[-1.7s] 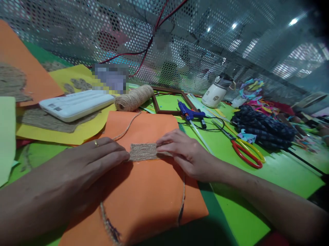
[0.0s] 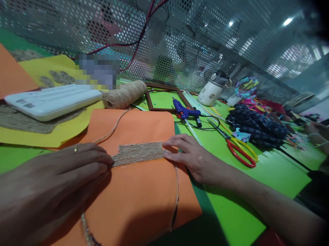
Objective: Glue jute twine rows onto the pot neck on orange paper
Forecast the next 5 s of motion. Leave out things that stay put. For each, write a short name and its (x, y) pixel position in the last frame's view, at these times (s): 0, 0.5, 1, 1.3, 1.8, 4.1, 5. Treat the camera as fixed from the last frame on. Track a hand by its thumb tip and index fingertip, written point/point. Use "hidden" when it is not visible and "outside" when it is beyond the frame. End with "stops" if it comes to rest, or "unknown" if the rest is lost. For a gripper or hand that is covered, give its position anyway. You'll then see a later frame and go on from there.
right hand: (174, 158)/(162, 159) (166, 161)/(153, 156) (165, 162)/(146, 163) (161, 166)/(139, 161) (137, 170)/(112, 169) (197, 124)/(196, 123) (225, 114)/(226, 111)

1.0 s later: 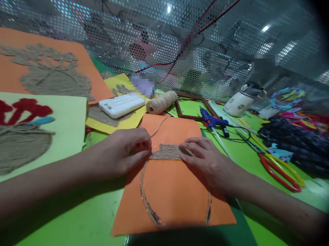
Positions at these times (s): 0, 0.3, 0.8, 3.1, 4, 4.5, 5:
right hand: (194, 162)/(179, 159) (191, 164)/(175, 156) (172, 162)/(154, 158) (225, 132)/(224, 131) (258, 125)/(259, 122) (273, 168)/(264, 160) unknown

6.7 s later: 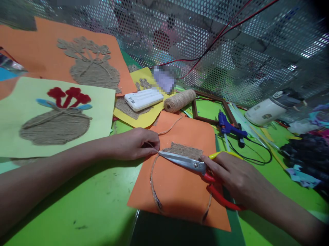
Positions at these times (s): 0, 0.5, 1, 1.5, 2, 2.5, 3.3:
scissors with red and yellow handles: (200, 167) (200, 167) (200, 166) (201, 166) (200, 168) (200, 168) (252, 176)
left hand: (157, 151)/(153, 155) (157, 150)/(153, 154) (157, 151)/(153, 155) (156, 151)/(153, 155) (156, 151)/(153, 155) (157, 151)/(152, 155) (153, 151)/(161, 152)
right hand: (210, 173)/(202, 159) (209, 173)/(202, 161) (209, 176)/(201, 160) (209, 176)/(201, 159) (207, 181)/(203, 161) (208, 182)/(202, 162) (264, 194)/(252, 169)

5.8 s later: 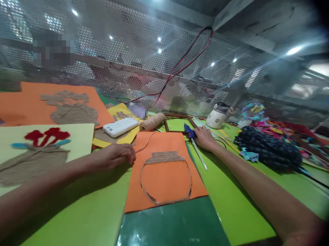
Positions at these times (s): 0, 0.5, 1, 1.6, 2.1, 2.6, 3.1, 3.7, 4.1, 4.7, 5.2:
blue hot glue gun: (190, 133) (205, 113) (199, 135) (184, 150) (173, 157) (170, 163) (176, 158) (175, 162) (175, 159) (166, 155) (166, 154)
left hand: (131, 157)/(129, 164) (132, 142)/(138, 146) unknown
right hand: (191, 138)/(192, 132) (200, 119)/(198, 123) (203, 140)/(201, 147) (184, 157)/(182, 163) (174, 165)/(169, 169) (174, 169)/(165, 168) (181, 167)/(175, 164) (181, 169)/(175, 171) (178, 166)/(181, 171) (165, 158)/(173, 169) (167, 159)/(175, 170)

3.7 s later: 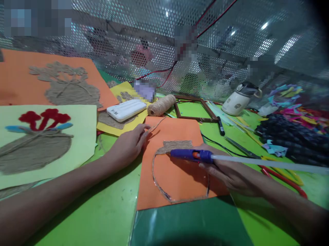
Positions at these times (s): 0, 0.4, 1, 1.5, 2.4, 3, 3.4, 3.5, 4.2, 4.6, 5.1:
blue hot glue gun: (192, 155) (191, 151) (181, 147) (181, 146) (184, 147) (181, 148) (177, 148) (179, 149) (184, 148) (188, 147) (189, 147)
left hand: (147, 133)/(149, 131) (152, 136)/(150, 138) (153, 142)/(151, 145) stops
right hand: (200, 164)/(191, 164) (198, 161)/(198, 165) (183, 152)/(189, 161) (184, 151)/(191, 163) (187, 154)/(195, 164) (184, 155)/(190, 164) (181, 155)/(185, 163) (182, 155)/(186, 163) (185, 154)/(189, 162) (190, 153)/(198, 164) (191, 151)/(200, 162)

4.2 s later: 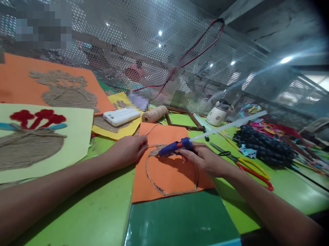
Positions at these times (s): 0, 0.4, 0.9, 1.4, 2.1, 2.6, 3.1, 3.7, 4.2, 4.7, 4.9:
blue hot glue gun: (176, 147) (179, 146) (180, 145) (173, 146) (173, 146) (178, 147) (175, 146) (184, 144) (180, 145) (181, 145) (178, 146)
right hand: (177, 151)/(181, 161) (181, 150)/(188, 161) (181, 148)/(189, 159) (174, 150)/(181, 160) (175, 150)/(181, 161) (180, 149)/(187, 160) (177, 150)/(181, 161) (186, 147)/(193, 158) (182, 149)/(181, 157) (185, 148)/(185, 157) (182, 150)/(186, 161)

